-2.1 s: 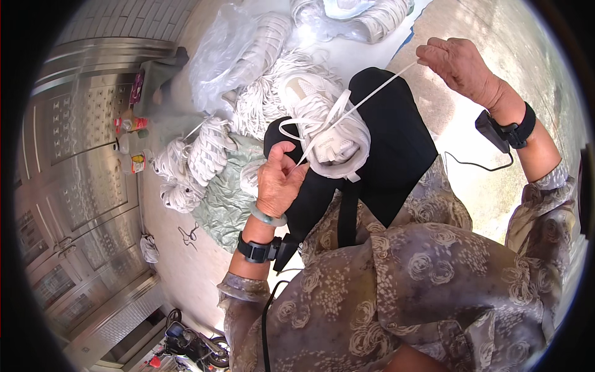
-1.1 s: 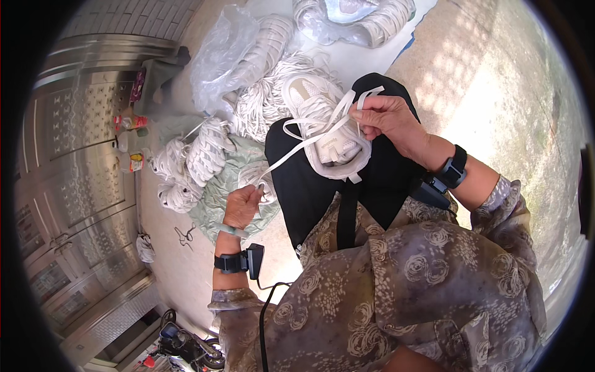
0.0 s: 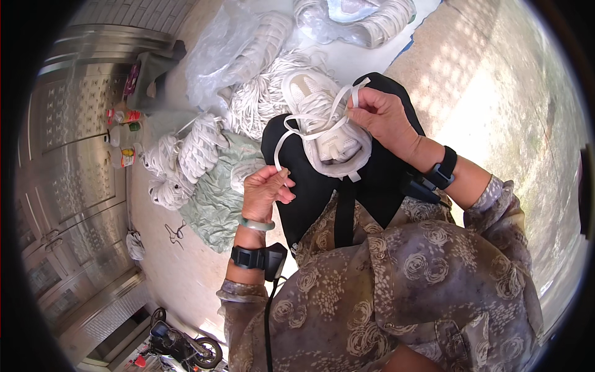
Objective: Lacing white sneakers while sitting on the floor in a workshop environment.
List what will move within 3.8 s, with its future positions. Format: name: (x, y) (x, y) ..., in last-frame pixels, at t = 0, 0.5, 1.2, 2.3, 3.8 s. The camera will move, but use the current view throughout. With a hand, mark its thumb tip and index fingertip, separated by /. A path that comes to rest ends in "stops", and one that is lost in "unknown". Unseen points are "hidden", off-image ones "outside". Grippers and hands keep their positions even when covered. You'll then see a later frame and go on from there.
white sneaker upper: (327, 125) (328, 125) (323, 113) (328, 116) (339, 115)
white shoelace: (332, 126) (328, 125) (324, 113) (341, 115) (347, 115)
left hand: (283, 171)/(287, 171) (289, 140)/(289, 142) (309, 132)/(303, 130) (328, 139)/(326, 132) (273, 177)/(276, 177)
right hand: (350, 112)/(356, 111) (351, 116)/(362, 121) (331, 145)/(329, 146) (368, 131)/(370, 124) (388, 93)/(380, 93)

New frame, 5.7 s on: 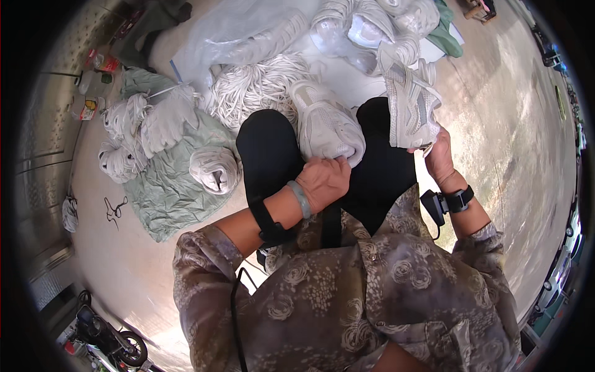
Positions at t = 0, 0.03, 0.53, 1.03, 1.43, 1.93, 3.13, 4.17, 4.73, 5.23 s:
white sneaker upper: (409, 100) (410, 102) (405, 105) (332, 136) (332, 141) (326, 157) hidden hidden hidden hidden
white shoelace: (428, 88) (429, 90) (384, 103) (337, 120) (337, 139) hidden hidden hidden hidden hidden
white sneaker upper: (327, 126) (328, 125) (313, 113) (296, 118) (257, 56) (356, 101) (335, 132) stops
white shoelace: hidden hidden hidden hidden hidden hidden hidden hidden (399, 86) (451, 36)
left hand: (339, 176)/(342, 169) (336, 175)/(338, 168) (300, 145)/(297, 133) (276, 152)/(272, 138) (247, 61)/(246, 56) (337, 123)/(337, 100) (325, 189)/(333, 183) (283, 80)/(280, 80) (370, 86)/(370, 82) (308, 77)/(308, 86)
right hand: (429, 121)/(413, 117) (430, 122)/(414, 118) (428, 128)/(415, 120) (361, 140)/(367, 138) (379, 155)/(377, 133) (358, 135)/(359, 134) (366, 155)/(365, 132) (371, 118)/(370, 111) (428, 80)/(420, 78) (531, 44)/(527, 34)

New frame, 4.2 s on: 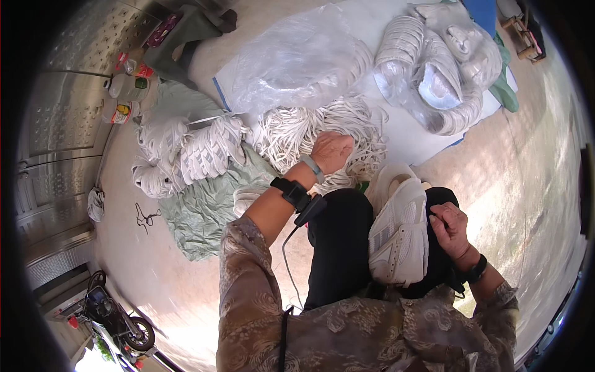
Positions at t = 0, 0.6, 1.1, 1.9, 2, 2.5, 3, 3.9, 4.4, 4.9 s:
white shoelace: hidden (475, 267) (540, 216) (430, 218) (424, 209) (438, 211) (464, 260) (410, 224) (404, 225) (398, 229)
left hand: (349, 146)/(345, 146) (454, 280)/(455, 275) (410, 293)/(406, 287) (368, 189)/(370, 175) (368, 184)/(369, 168) (368, 178)/(369, 174) (575, 129)/(574, 129) (397, 231)/(392, 228) (396, 232)/(393, 229) (391, 237)/(385, 231)
right hand: (433, 219)/(434, 211) (499, 252)/(495, 245) unknown

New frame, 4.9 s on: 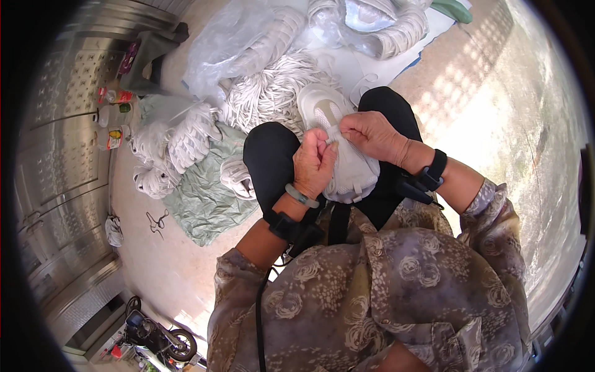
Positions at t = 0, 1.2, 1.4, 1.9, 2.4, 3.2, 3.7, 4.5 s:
white shoelace: (336, 133) (337, 133) (337, 134) (342, 130) (339, 127) (348, 127) (322, 137) (343, 130)
left hand: (334, 145)/(324, 139) (334, 137)/(332, 133) (335, 138)/(333, 135) (337, 139)/(335, 134) (332, 131)/(329, 132) (335, 132)/(333, 131) (215, 187)/(211, 191) (305, 150)/(312, 138)
right hand: (346, 134)/(348, 132) (344, 128)/(344, 127) (343, 128)/(343, 128) (353, 128)/(353, 128) (352, 128)/(350, 125) (373, 124)/(371, 116) (385, 118)/(381, 111) (406, 109)/(389, 87)

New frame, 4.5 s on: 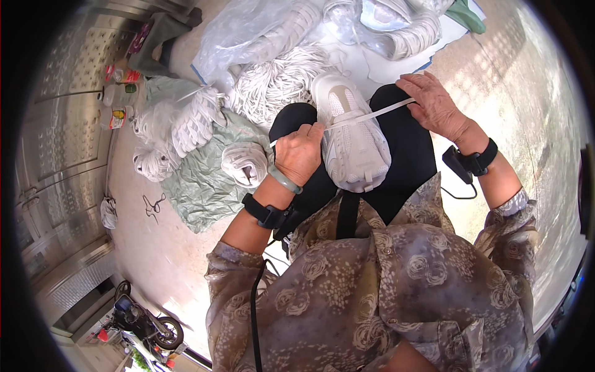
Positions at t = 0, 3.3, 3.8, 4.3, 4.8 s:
white shoelace: (351, 121) hidden hidden (361, 133) (363, 120)

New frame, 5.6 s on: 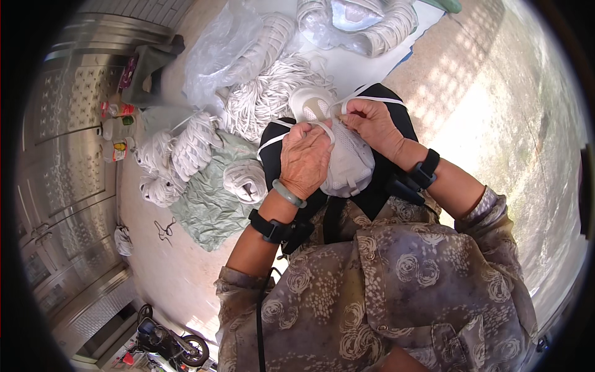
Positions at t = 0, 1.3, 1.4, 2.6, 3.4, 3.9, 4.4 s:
white sneaker upper: (338, 142) (337, 136) (336, 136) (327, 130) (317, 124) (335, 134) (341, 127)
white shoelace: (332, 121) (319, 129) (318, 129) (316, 135) (300, 127) (291, 124) (377, 131)
left hand: (326, 148)/(330, 135) (315, 130)/(307, 135) (315, 131)/(307, 135) (314, 145)/(310, 133) (296, 134)/(303, 122) (309, 140)/(300, 130) (312, 146)/(299, 131)
right hand: (343, 118)/(346, 120) (341, 151)/(329, 138) (341, 151)/(329, 139) (326, 140)/(326, 128) (328, 148)/(321, 142) (289, 121)/(290, 130) (466, 161)/(470, 168)

